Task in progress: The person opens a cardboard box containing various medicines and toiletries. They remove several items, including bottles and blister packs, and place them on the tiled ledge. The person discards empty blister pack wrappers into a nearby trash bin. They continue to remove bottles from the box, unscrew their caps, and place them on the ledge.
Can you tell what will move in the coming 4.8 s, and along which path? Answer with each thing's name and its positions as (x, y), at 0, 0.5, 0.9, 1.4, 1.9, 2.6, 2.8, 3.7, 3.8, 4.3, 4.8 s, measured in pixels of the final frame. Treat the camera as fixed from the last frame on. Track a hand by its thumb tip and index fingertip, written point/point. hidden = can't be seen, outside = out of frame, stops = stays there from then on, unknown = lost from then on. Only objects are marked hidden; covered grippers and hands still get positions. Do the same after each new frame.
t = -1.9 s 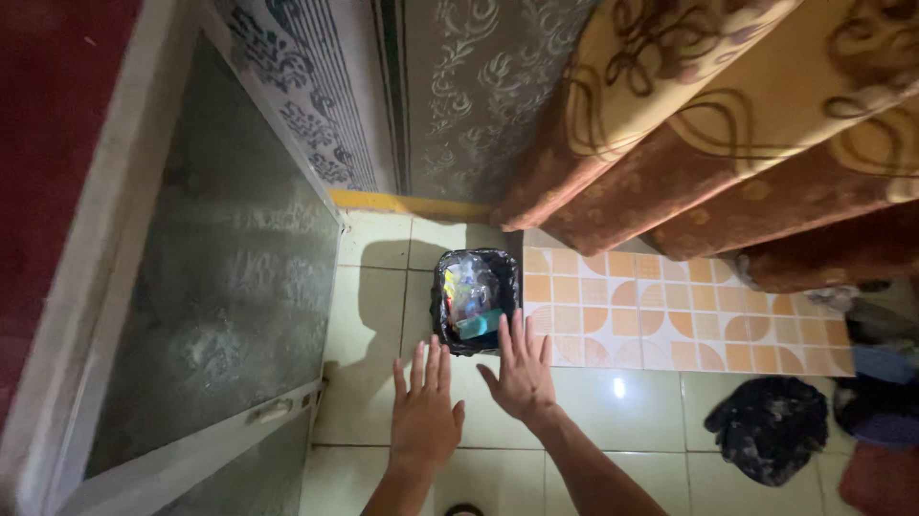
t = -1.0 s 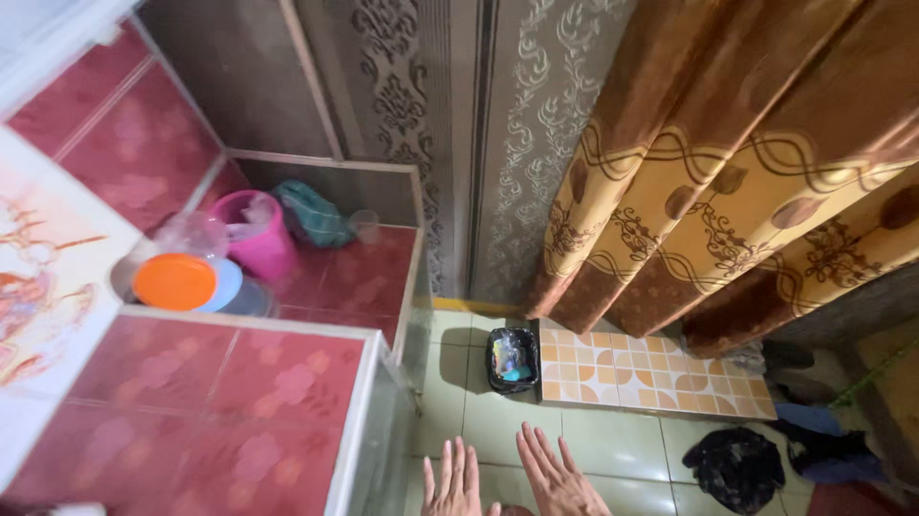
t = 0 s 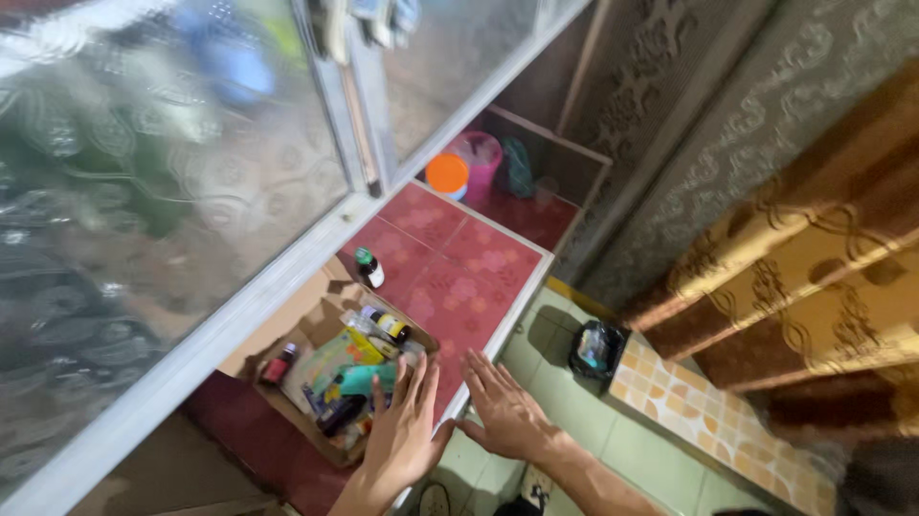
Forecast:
green and white medicine wrapper: (336, 360) (336, 360) (336, 360) (336, 360) (371, 374) (451, 351) (450, 352) (462, 338) (462, 338) (477, 328) (512, 336)
left hand: (452, 423)/(433, 362) (360, 440)/(331, 392) (342, 435)/(310, 393) (331, 425)/(301, 383) (356, 377)/(353, 377) (438, 362)/(440, 359) (441, 361)/(442, 360) (421, 340)/(419, 343) (429, 341)/(423, 341) (467, 342)/(461, 335) (497, 342)/(482, 322)
right hand: (456, 425)/(466, 359) (390, 399)/(385, 368) (377, 363)/(364, 351) (362, 365)/(351, 358) (380, 373)/(373, 362) (452, 374)/(457, 356) (448, 380)/(454, 354) (505, 340)/(502, 341) (494, 346)/(497, 341) (474, 369)/(484, 341) (532, 355)/(523, 350)

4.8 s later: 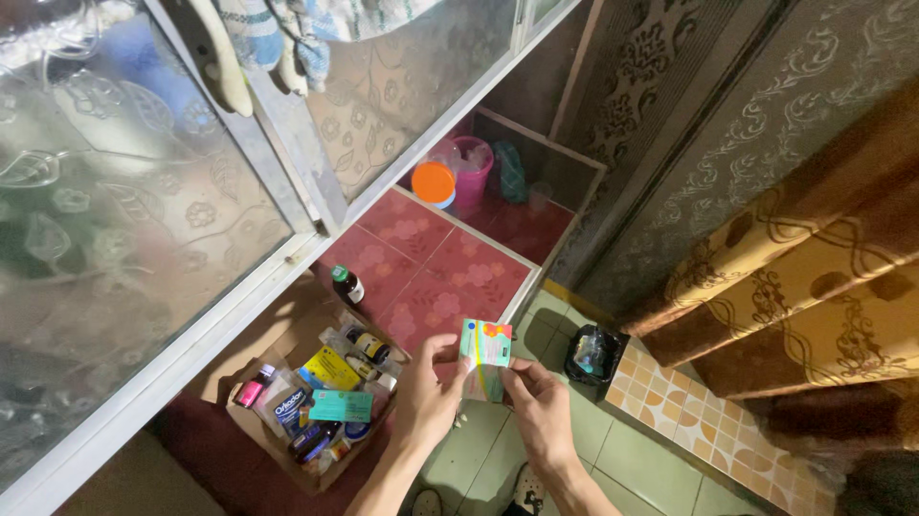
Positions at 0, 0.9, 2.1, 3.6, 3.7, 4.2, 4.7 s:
green and white medicine wrapper: (485, 353) (586, 377) (592, 370) (586, 380) stops
left hand: (468, 359)/(454, 338) (577, 361)/(576, 333) (588, 392)/(589, 358) (555, 397)/(570, 367) (564, 418)/(563, 369) (530, 446)/(522, 380) (418, 461)/(399, 392)
right hand: (507, 371)/(499, 364) (605, 417)/(600, 389) (593, 393)/(596, 382) (572, 416)/(575, 391) (559, 423)/(574, 393) (541, 452)/(559, 382) (421, 465)/(445, 382)

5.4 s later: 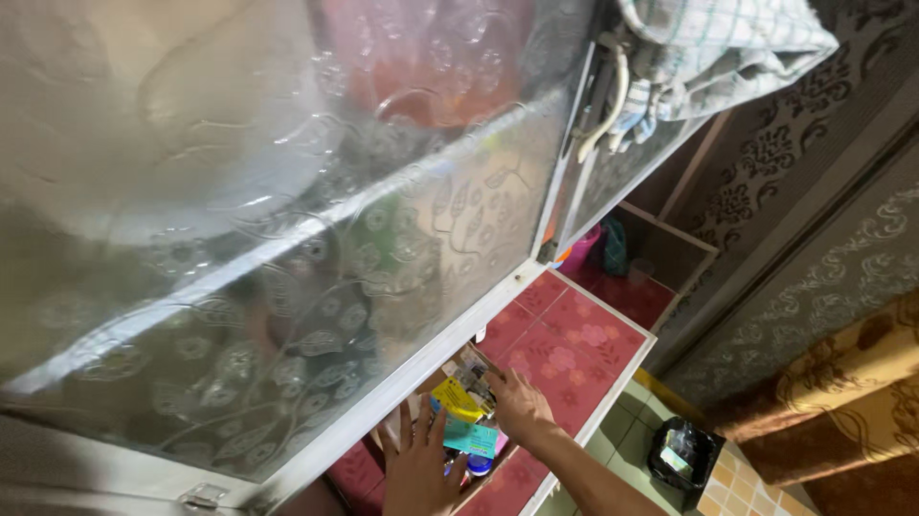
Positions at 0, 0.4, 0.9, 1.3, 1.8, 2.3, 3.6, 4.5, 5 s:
brown medicine bottle with yellow label: (485, 376) (485, 376) (499, 385) (506, 383) (513, 422) (550, 456) (600, 431) (594, 430) (615, 389)
lavender bottle cap: hidden hidden (479, 371) (489, 360) (517, 397) (567, 435) (624, 425) (622, 424) (669, 402)
left hand: (467, 458)/(440, 404) (449, 461)/(423, 409) (435, 464)/(410, 421) (459, 459)/(438, 424) (529, 433)/(503, 416) (557, 471)/(535, 436) (599, 453)/(586, 419) (592, 454)/(579, 418) (610, 410)/(604, 368)
right hand: (498, 401)/(488, 374) (503, 399)/(482, 370) (508, 403)/(509, 371) (511, 402)/(520, 371) (521, 457)/(521, 419) (552, 442)/(564, 433) (614, 432)/(609, 416) (613, 438)/(607, 414) (651, 422)/(679, 393)

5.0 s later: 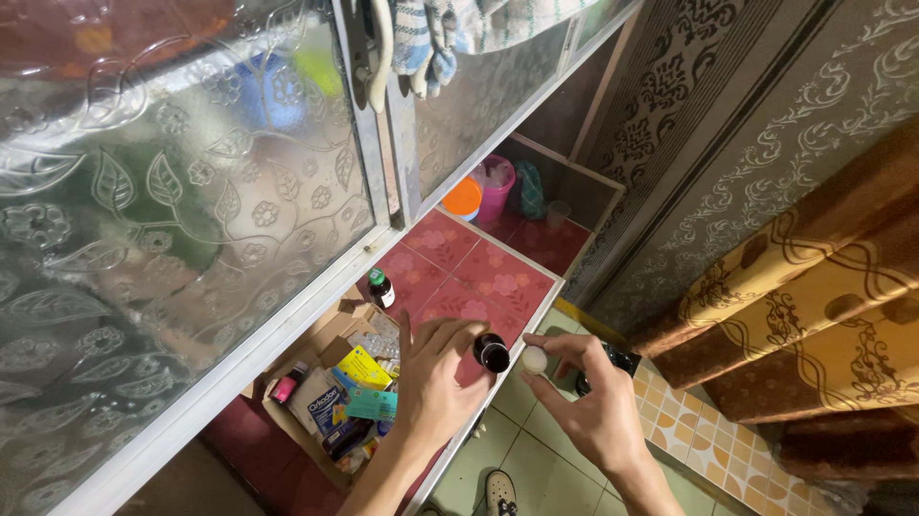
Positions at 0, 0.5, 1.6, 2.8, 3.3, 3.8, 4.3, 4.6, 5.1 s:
brown medicine bottle with yellow label: (488, 351) (518, 338) (496, 369) (494, 375) (500, 378) (498, 378) (500, 365) (497, 345) (499, 347)
lavender bottle cap: (534, 360) (558, 353) (525, 362) (520, 365) (520, 369) (524, 369) (506, 341) (486, 309) (499, 317)
left hand: (493, 369)/(483, 329) (520, 357)/(511, 316) (494, 390)/(497, 344) (494, 401)/(495, 353) (496, 406)/(498, 357) (498, 402)/(500, 355) (506, 385)/(503, 354) (507, 361)/(495, 350) (512, 355)/(498, 339)
right hand: (527, 378)/(553, 347) (545, 374)/(568, 348) (530, 382)/(530, 347) (522, 365)/(538, 354) (515, 363)/(547, 375) (521, 382)/(522, 354) (525, 366)/(527, 330) (505, 386)/(515, 346) (508, 382)/(507, 350)

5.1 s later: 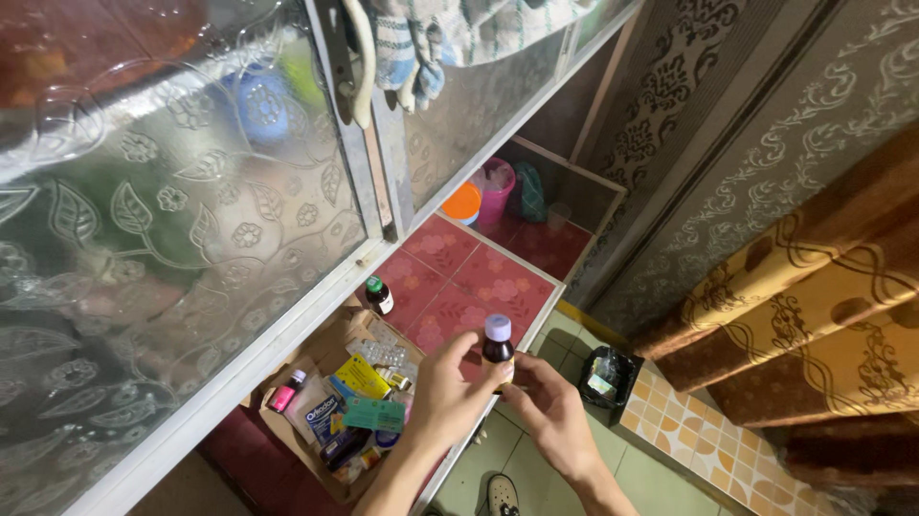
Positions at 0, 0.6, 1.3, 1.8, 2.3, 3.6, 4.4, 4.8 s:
brown medicine bottle with yellow label: (497, 358) (440, 347) (406, 307) (404, 301) (397, 313) stops
lavender bottle cap: (497, 328) (440, 326) (395, 295) (393, 291) (394, 300) stops
dark brown medicine bottle: (345, 449) (345, 449) (345, 449) (358, 439) (370, 430) (386, 424) (494, 419) (498, 420)
lavender bottle cap: hidden hidden hidden hidden hidden (404, 394) (513, 398) (521, 413)
left hand: (510, 364)/(496, 348) (448, 367)/(428, 339) (415, 365)/(393, 331) (406, 369)/(385, 334) (368, 448)/(349, 412) (396, 441)/(373, 410) (509, 427)/(501, 390) (516, 437)/(503, 400)
right hand: (506, 391)/(506, 358) (443, 363)/(450, 330) (400, 319)/(406, 296) (401, 314)/(407, 287) (392, 410)/(384, 394) (392, 408)/(402, 382) (502, 408)/(508, 396) (513, 434)/(522, 390)

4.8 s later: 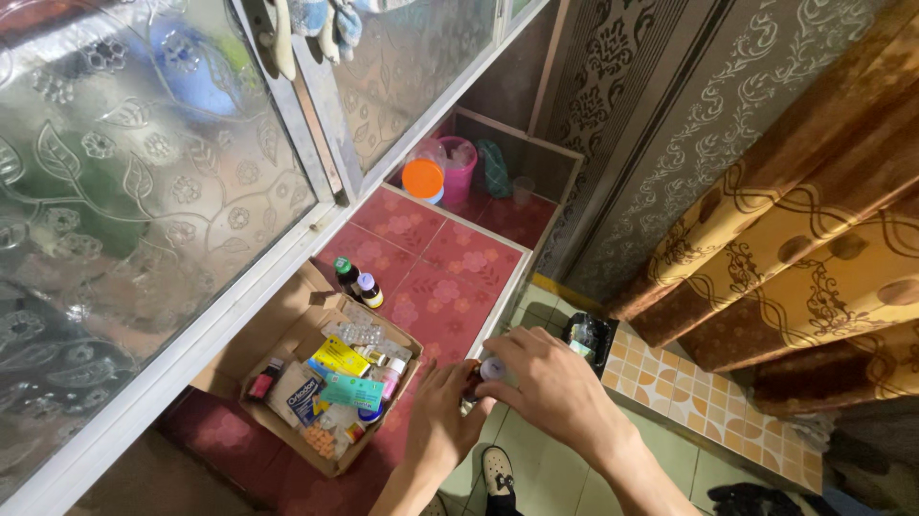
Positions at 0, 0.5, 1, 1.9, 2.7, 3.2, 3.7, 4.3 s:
dark brown medicine bottle: (472, 383) (460, 382) (460, 380) (458, 374) (463, 339) (468, 329) (468, 331) (461, 344)
lavender bottle cap: (491, 370) (481, 365) (480, 363) (475, 362) (504, 338) (512, 338) (515, 333) (487, 335)
left hand: (492, 397)/(476, 363) (479, 390)/(464, 356) (480, 389)/(465, 354) (478, 387)/(460, 352) (470, 355)/(453, 319) (473, 346)/(458, 301) (478, 347)/(463, 307) (468, 363)/(456, 320)
right hand: (485, 390)/(490, 348) (471, 383)/(485, 352) (474, 379)/(488, 354) (474, 384)/(472, 340) (496, 360)/(508, 328) (506, 359)/(523, 330) (507, 356)/(515, 321) (496, 357)/(487, 322)

